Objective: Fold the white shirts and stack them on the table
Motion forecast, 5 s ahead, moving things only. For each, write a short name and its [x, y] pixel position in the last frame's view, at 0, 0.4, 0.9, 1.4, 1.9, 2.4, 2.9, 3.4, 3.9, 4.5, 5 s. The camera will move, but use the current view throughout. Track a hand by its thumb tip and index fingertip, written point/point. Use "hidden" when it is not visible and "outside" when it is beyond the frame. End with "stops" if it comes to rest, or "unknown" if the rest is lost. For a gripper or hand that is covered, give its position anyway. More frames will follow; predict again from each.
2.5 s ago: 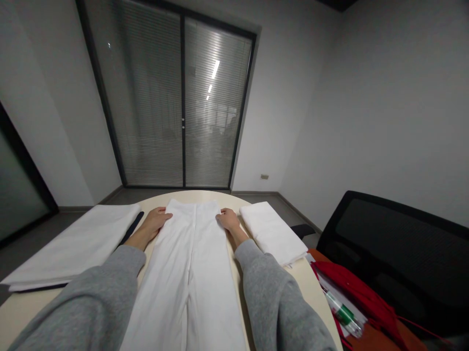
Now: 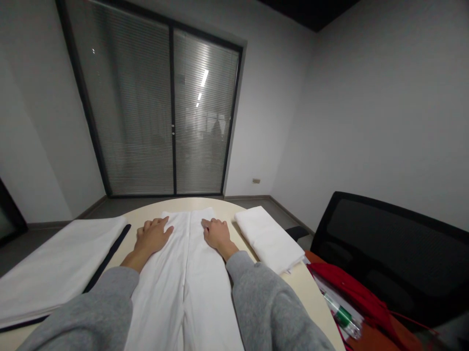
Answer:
white trousers: [186, 279] [185, 279] [189, 286] [189, 282] [186, 289] [185, 310] [187, 299] [182, 283] outside outside outside
left hand: [171, 226]/[168, 218] [171, 226]/[167, 218] [170, 226]/[167, 218] [170, 225]/[167, 217] [163, 222]/[154, 215] [164, 225]/[155, 213] [172, 226]/[172, 224] [167, 204]/[165, 201] [128, 286]/[132, 273] unknown
right hand: [206, 229]/[203, 224] [216, 220]/[230, 207] [203, 236]/[196, 231] [210, 230]/[208, 224] [211, 223]/[216, 210] [214, 221]/[216, 212] [211, 223]/[213, 223] [206, 210]/[207, 206] [216, 259]/[214, 245] outside outside

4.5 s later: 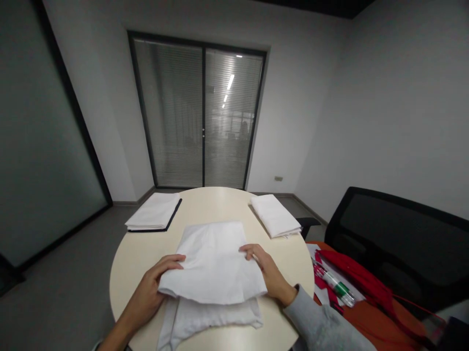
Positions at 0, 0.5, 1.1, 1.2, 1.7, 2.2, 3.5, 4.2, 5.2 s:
white trousers: [213, 271] [213, 281] [212, 281] [212, 281] [215, 280] [212, 284] [218, 296] [212, 276] [213, 272]
left hand: [179, 283]/[183, 274] [183, 316]/[190, 303] [177, 288]/[182, 292] [179, 279]/[182, 285] [186, 287]/[188, 264] [177, 325]/[190, 320] [219, 260]/[221, 240] [212, 265]/[212, 240] [201, 222]/[198, 215]
right hand: [248, 269]/[249, 265] [247, 289]/[242, 278] [255, 290]/[240, 271] [254, 285]/[240, 268] [251, 270]/[240, 265] [258, 311]/[244, 296] [223, 248]/[225, 231] [211, 252]/[211, 233] [219, 229]/[216, 220]

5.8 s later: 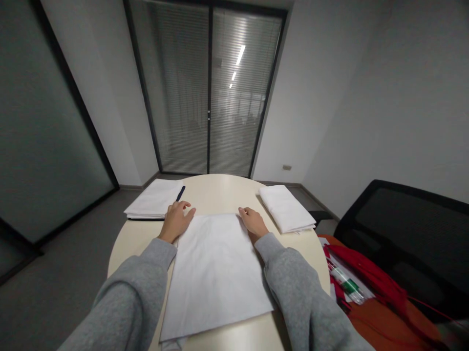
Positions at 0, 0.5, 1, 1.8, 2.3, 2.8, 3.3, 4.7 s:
white trousers: [217, 268] [216, 269] [216, 266] [214, 270] [214, 271] [214, 270] [214, 269] [216, 246]
left hand: [193, 210]/[190, 208] [193, 222]/[185, 215] [192, 221]/[191, 212] [206, 228]/[207, 212] [213, 234]/[214, 219] [218, 239]/[220, 222] [216, 222]/[212, 211] [207, 209]/[214, 206]
right hand: [239, 210]/[239, 213] [236, 215]/[234, 211] [234, 215]/[232, 210] [226, 219]/[225, 206] [218, 229]/[220, 213] [217, 227]/[220, 212] [221, 220]/[221, 211] [229, 218]/[226, 211]

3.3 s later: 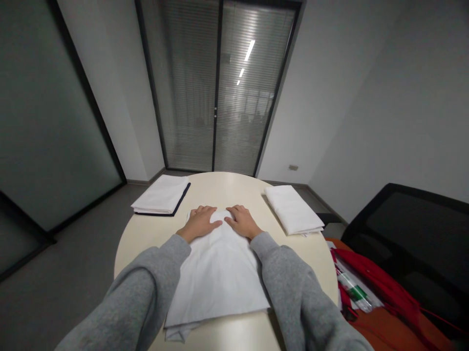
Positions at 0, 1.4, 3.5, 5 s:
white trousers: [218, 267] [221, 244] stops
left hand: [221, 221]/[217, 209] [213, 207]/[220, 204] [207, 240]/[213, 232] [211, 220]/[212, 218]
right hand: [226, 218]/[226, 209] [234, 217]/[231, 210] [247, 263]/[242, 262] [218, 234]/[225, 220]

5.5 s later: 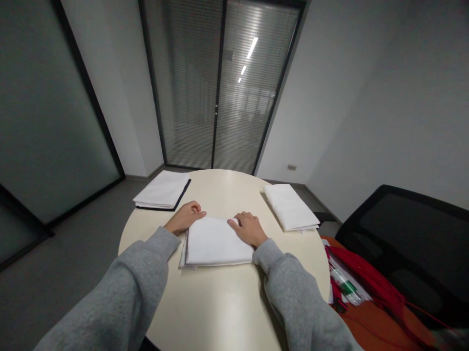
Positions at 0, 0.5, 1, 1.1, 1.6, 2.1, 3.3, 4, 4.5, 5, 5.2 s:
white trousers: [218, 242] [223, 230] [214, 208] [223, 197] [219, 226] [218, 230] [212, 225] [282, 191] [288, 202] stops
left hand: [208, 213]/[200, 213] [211, 227]/[211, 205] [200, 203]/[204, 200] [197, 194]/[207, 193] [217, 213]/[218, 205] [219, 215]/[214, 208] [194, 198]/[195, 197] [204, 203]/[207, 208] [212, 210]/[211, 212] [214, 211]/[213, 213] [216, 213]/[213, 214]
right hand: [229, 221]/[234, 222] [241, 210]/[244, 214] [227, 224]/[227, 205] [236, 215]/[236, 201] [227, 222]/[224, 209] [221, 228]/[217, 216] [226, 224]/[229, 231] [297, 190]/[292, 193] [305, 202]/[306, 206] [301, 204]/[302, 207] [302, 200]/[303, 200]

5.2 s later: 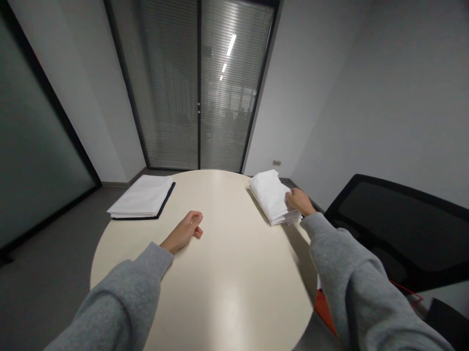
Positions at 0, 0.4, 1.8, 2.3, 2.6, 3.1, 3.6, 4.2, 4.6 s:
folded white garment: [141, 196] [141, 196] [140, 193] [141, 195] [160, 188] [212, 223] [210, 225] [207, 225] [217, 230]
left hand: [204, 216]/[202, 217] [205, 217]/[202, 217] [156, 207]/[151, 199] [154, 204]/[153, 197] [151, 193]/[153, 185] [188, 203]/[185, 201] [203, 245]/[208, 218] [193, 214]/[190, 210] [198, 238]/[192, 197]
right hand: [289, 195]/[289, 194] [294, 198]/[297, 195] [204, 231]/[201, 218] [212, 232]/[207, 224] [211, 230]/[210, 212] [233, 213]/[230, 209] [225, 217]/[227, 201] [229, 223]/[223, 213] [240, 205]/[241, 201]

